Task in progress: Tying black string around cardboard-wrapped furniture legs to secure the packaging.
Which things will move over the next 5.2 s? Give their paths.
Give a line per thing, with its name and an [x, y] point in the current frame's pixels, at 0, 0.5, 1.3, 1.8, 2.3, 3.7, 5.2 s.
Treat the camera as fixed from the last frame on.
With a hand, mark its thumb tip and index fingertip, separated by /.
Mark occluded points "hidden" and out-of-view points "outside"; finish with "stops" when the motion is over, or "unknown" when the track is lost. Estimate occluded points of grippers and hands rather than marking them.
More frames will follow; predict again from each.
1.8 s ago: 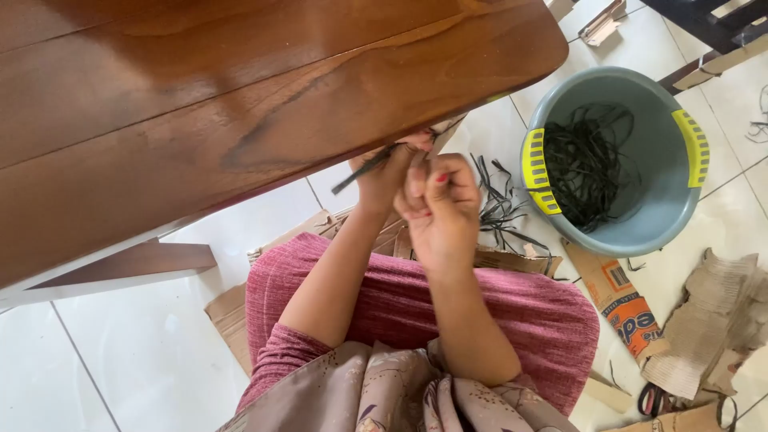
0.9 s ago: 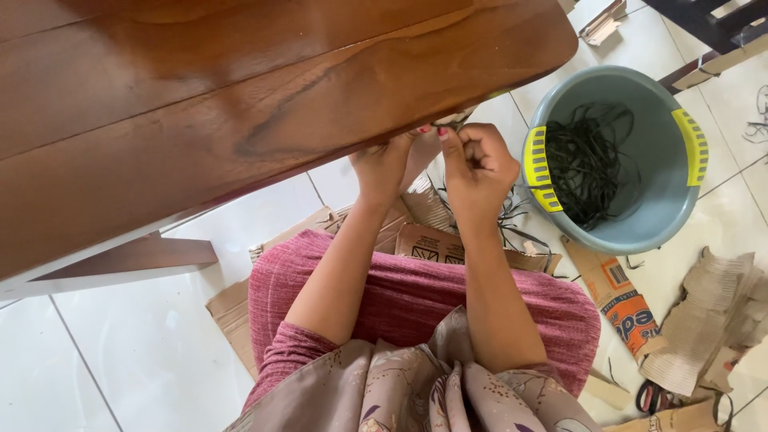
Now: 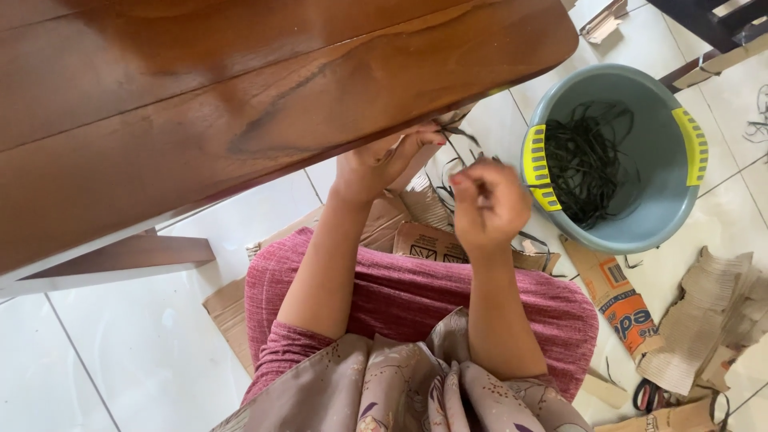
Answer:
thick black string: [454, 132] [443, 137] [445, 128] [440, 124] [442, 124] [451, 129] [452, 122]
left hand: [443, 127]/[438, 128] [428, 134]/[440, 132] [425, 131]/[422, 133] [413, 137]/[415, 149] [432, 133]/[392, 149] [410, 141]/[405, 149] [447, 202]/[443, 210]
right hand: [456, 169]/[460, 178] [461, 155]/[469, 120] [446, 136]/[433, 136] [445, 128]/[433, 130] [439, 135]/[438, 135] [482, 139]/[501, 123] [486, 197]/[484, 202]

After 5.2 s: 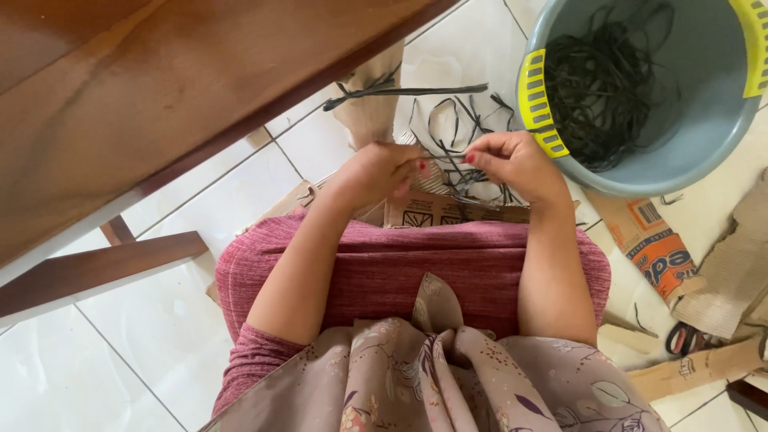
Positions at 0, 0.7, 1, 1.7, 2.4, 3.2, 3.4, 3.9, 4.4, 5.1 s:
thin black string: [446, 157] [463, 54] [432, 96] [336, 114] [394, 136] [360, 131] [356, 132] [350, 140] [364, 127] [361, 123]
left hand: [420, 166]/[416, 176] [328, 131]/[305, 124] [320, 124]/[303, 122] [323, 144]/[319, 149] [370, 145]/[381, 140] [357, 135]/[349, 125] [364, 149]/[352, 140] [320, 126]/[331, 128] [330, 108]/[324, 105] [348, 120]/[350, 121]
right hand: [465, 155]/[464, 160] [502, 78]/[500, 80] [433, 66]/[432, 61] [418, 134]/[409, 126] [379, 165]/[371, 155] [372, 139]/[369, 140] [363, 149]/[365, 148] [361, 152]/[370, 149] [383, 160]/[384, 167] [371, 137]/[381, 142]

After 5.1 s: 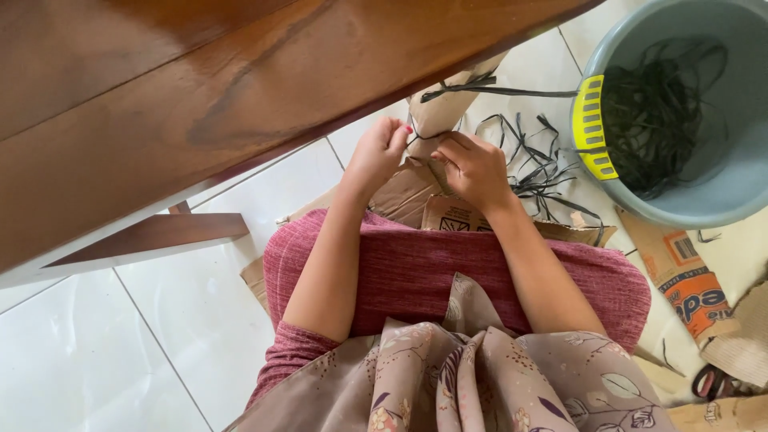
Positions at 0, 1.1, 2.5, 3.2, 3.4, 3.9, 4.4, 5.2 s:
left hand: [408, 131]/[407, 132] [421, 137]/[419, 135] [426, 152]/[424, 142] [424, 150]/[423, 142] [421, 151]/[420, 141] [419, 153]/[418, 139] [417, 152]/[417, 137] [406, 126]/[411, 132]
right hand: [431, 149]/[438, 155] [418, 162]/[415, 160] [427, 145]/[426, 144] [422, 144]/[423, 140] [422, 141]/[423, 138] [425, 153]/[417, 145] [422, 146]/[420, 144] [438, 150]/[439, 155]

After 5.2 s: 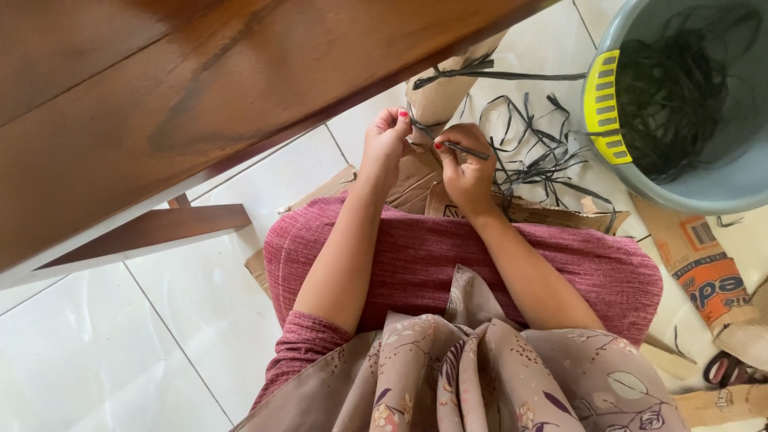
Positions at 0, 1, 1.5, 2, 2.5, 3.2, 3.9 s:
thin black string: [502, 118] [502, 118] [502, 118] [502, 118] [502, 118] [495, 113] [470, 168]
left hand: [405, 109]/[410, 115] [464, 196]/[457, 194] [464, 181]/[467, 171] [422, 253]/[424, 245] [465, 282]/[467, 268] [446, 215]/[445, 203] [460, 158]/[467, 155]
right hand: [437, 135]/[438, 140] [478, 177]/[474, 170] [500, 153]/[499, 140] [513, 166]/[502, 156] [534, 219]/[527, 193] [475, 145]/[485, 138] [484, 171]/[479, 176]

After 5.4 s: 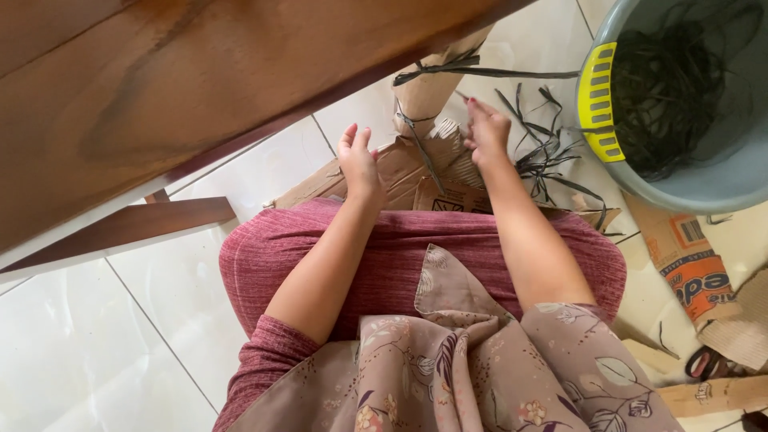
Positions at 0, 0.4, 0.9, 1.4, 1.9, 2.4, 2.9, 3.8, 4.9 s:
thin black string: [462, 96] [450, 110] [450, 123] [390, 118] [393, 135] [411, 133] [409, 126] [383, 121] [399, 136]
left hand: [369, 129]/[355, 127] [336, 111]/[336, 128] [348, 84]/[346, 89] [371, 110]/[373, 107] [390, 157]/[389, 151] [416, 134]/[414, 133] [411, 153]/[409, 157] [363, 149]/[354, 127] [393, 174]/[396, 181]
right hand: [475, 98]/[469, 100] [451, 109]/[446, 108] [454, 118]/[454, 129] [457, 110]/[453, 116] [424, 145]/[439, 123] [414, 130]/[423, 131] [436, 121]/[433, 119] [440, 112]/[437, 107] [404, 130]/[432, 112]

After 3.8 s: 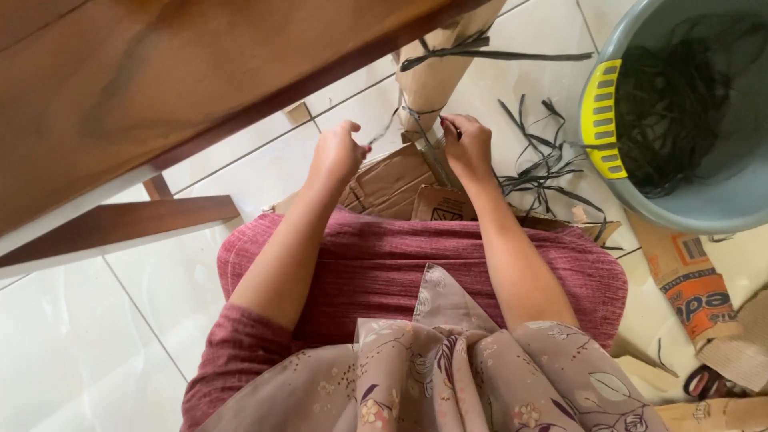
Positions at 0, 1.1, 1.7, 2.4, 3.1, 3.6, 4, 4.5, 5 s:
thin black string: [386, 127] [402, 143] [423, 140] [416, 149] [418, 143] [409, 140] [411, 142] [417, 150] [418, 134]
left hand: [365, 155]/[357, 133] [394, 181]/[397, 188] [416, 148]/[428, 145] [422, 146]/[422, 153] [414, 144]/[415, 140] [402, 133]/[390, 114] [412, 150]/[407, 135] [414, 155]/[415, 150] [398, 144]/[403, 142]
right hand: [443, 120]/[440, 116] [406, 137]/[435, 120] [448, 166]/[437, 166] [430, 151]/[420, 136] [422, 141]/[422, 147] [415, 145]/[416, 142] [414, 147]/[417, 143] [427, 150]/[425, 146] [444, 130]/[438, 126]

